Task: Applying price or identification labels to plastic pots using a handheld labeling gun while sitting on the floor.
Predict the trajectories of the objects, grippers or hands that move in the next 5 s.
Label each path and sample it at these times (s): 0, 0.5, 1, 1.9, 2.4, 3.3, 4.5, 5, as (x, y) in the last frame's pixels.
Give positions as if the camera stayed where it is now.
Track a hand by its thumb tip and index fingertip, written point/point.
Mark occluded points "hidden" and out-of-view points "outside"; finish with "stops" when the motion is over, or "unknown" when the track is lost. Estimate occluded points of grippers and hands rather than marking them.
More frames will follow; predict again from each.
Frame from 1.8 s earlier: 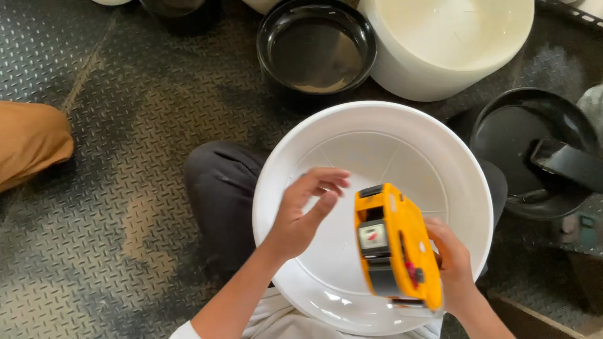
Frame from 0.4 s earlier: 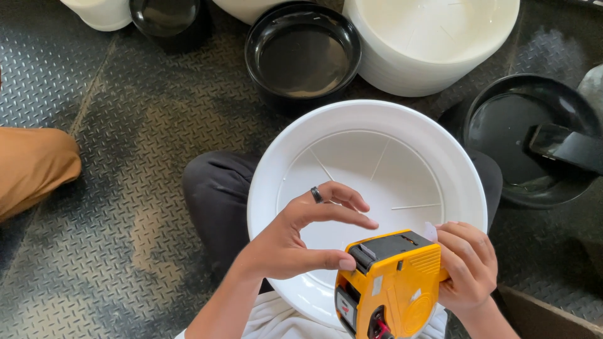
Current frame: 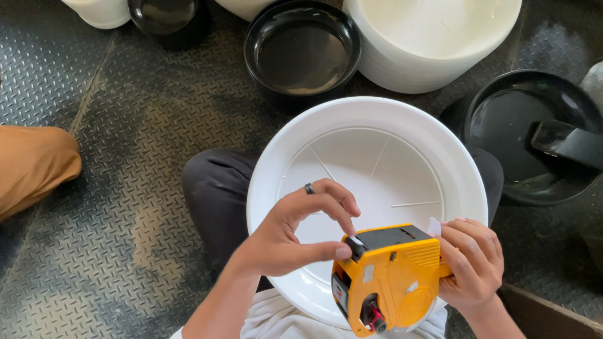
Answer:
yellow labeling gun: (388, 278) (351, 263) (339, 256) stops
small price label: (357, 241) (331, 177) (342, 187) (344, 185) (346, 181) (343, 184) (327, 181) (328, 181)
left hand: (350, 250)/(349, 234) (327, 181)/(330, 176) (339, 190)/(340, 189) (333, 189)/(339, 181) (333, 197)/(345, 181) (323, 198)/(326, 178) (318, 199)/(326, 184) (316, 199)/(323, 186)
right hand: (417, 254)/(434, 240) (402, 256)/(385, 236) (377, 274)/(374, 227) (359, 183)/(357, 185) (355, 182)/(353, 182) (350, 185)/(347, 182) (334, 185)/(338, 185) (340, 177)/(349, 174)

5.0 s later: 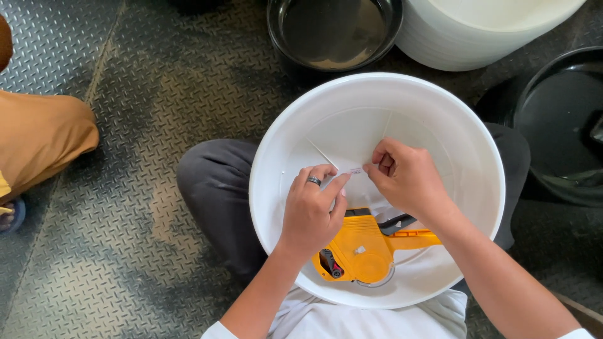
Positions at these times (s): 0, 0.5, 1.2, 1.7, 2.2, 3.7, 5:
yellow labeling gun: (358, 250) (358, 250) (358, 250) (360, 250) (419, 237) (550, 192) (533, 183)
white plastic pot saucer: (377, 190) (377, 190) (377, 190) (377, 190) (373, 196) (317, 37) (205, 87)
small price label: (356, 170) (356, 172) (358, 169) (358, 169) (355, 168) (296, 30) (193, 99)
left hand: (341, 190)/(350, 175) (337, 186)/(346, 174) (334, 184)/(341, 170) (316, 172)/(325, 161) (267, 153)/(266, 138) (231, 63)/(228, 67) (192, 142)/(182, 145)
right hand: (368, 166)/(379, 163) (374, 169)/(376, 166) (395, 295)/(376, 220) (408, 249)/(397, 230) (446, 237)/(453, 220) (490, 201)/(525, 190) (500, 175)/(516, 205)

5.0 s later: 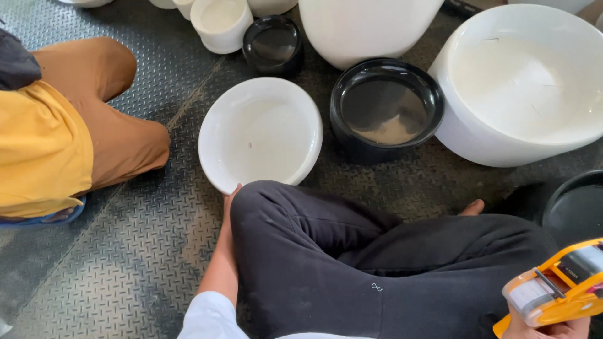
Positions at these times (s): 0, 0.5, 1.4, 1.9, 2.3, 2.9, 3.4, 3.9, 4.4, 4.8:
yellow labeling gun: (561, 287) (561, 288) (540, 275) (538, 277) (545, 283) outside (523, 305) outside outside outside
white plastic pot saucer: (526, 75) (526, 75) (532, 75) (587, 46) outside (405, 258) (384, 274) stops
left hand: (237, 180)/(227, 180) (230, 165)/(211, 156) (488, 140)/(485, 131) (557, 85)/(556, 69) (585, 112)/(578, 96) outside (368, 315)/(370, 316) (411, 304)/(428, 268) outside/(456, 304) outside/(443, 310)
right hand: (527, 272)/(544, 306) (515, 293)/(536, 296) (499, 283)/(538, 281) (496, 287)/(536, 285) (501, 291)/(539, 291) outside (435, 333)/(436, 311) (437, 310)/(446, 298) (442, 318)/(459, 302) (434, 313)/(448, 302)

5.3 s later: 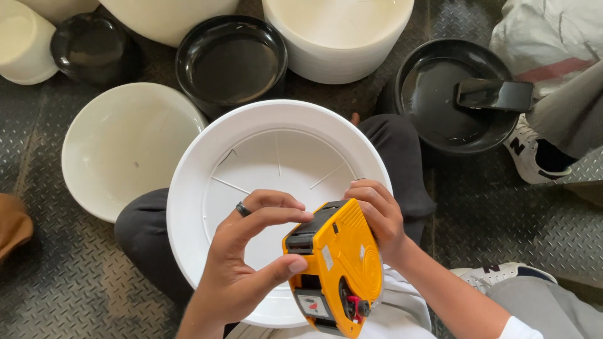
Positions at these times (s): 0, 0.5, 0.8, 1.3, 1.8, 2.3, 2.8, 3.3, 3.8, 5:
yellow labeling gun: (335, 266) (364, 271) (363, 274) (366, 273) (349, 278) (307, 284) (296, 271) stops
small price label: hidden hidden hidden hidden hidden (265, 185) (276, 196) (283, 194) stops
left hand: (304, 257)/(309, 220) (334, 295)/(326, 229) (338, 328)/(332, 251) (335, 330)/(333, 285) (293, 269)/(281, 248) (261, 189)/(261, 188) (270, 194)/(276, 192) (262, 195)/(264, 186) (264, 197)/(266, 189) (274, 213)/(279, 203)
right hand: (332, 226)/(343, 207) (368, 222)/(367, 221) (365, 221)/(358, 205) (357, 222)/(361, 204) (333, 225)/(351, 206) (348, 261)/(324, 245) (297, 207)/(287, 189) (291, 195)/(290, 196) stops

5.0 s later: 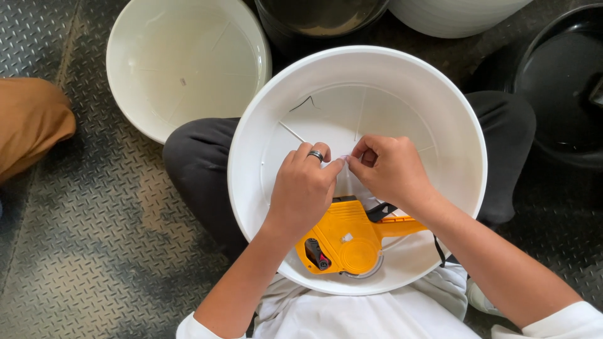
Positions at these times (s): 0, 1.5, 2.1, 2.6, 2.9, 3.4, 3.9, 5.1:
yellow labeling gun: (344, 239) (344, 239) (349, 237) (447, 181) (508, 146) (516, 137) (513, 132) (480, 133)
white plastic pot saucer: (357, 170) (357, 170) (362, 167) (221, 59) (109, 34) (164, 57) (190, 62) (189, 70)
small price label: (345, 158) (347, 159) (349, 158) (202, 48) (99, 38) (156, 62) (184, 70) (184, 74)
left hand: (334, 172)/(342, 164) (307, 146)/(313, 133) (246, 163)/(251, 137) (95, 107)/(93, 92) (84, 117)/(69, 115) (146, 126)/(135, 126) (150, 130)/(128, 139) (462, 15)/(467, 1)
right hand: (352, 160)/(355, 160) (371, 174)/(372, 171) (397, 233)/(389, 210) unknown

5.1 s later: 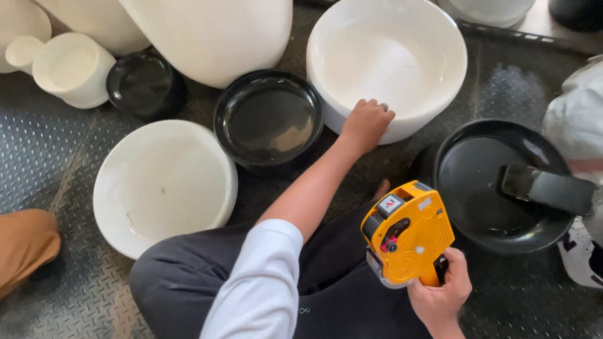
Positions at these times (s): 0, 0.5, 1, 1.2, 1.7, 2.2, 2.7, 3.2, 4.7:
yellow labeling gun: (407, 234) (404, 235) (409, 237) (451, 243) (535, 251) (460, 245) (344, 308) (330, 338) outside
white plastic pot saucer: (387, 58) (392, 49) (406, 66) (418, 92) (324, 278) stops
left hand: (384, 131)/(384, 122) (393, 111)/(390, 105) (409, 84)/(408, 70) (381, 142)/(388, 132) outside outside (266, 283)/(285, 253) (266, 323)/(283, 284) outside
right hand: (403, 260)/(432, 249) (403, 261)/(432, 250) (409, 264)/(437, 254) (427, 264)/(454, 262) (467, 252)/(488, 257) (399, 270)/(400, 248) (359, 307)/(350, 290) (333, 318)/(341, 298) (345, 307)/(354, 290)

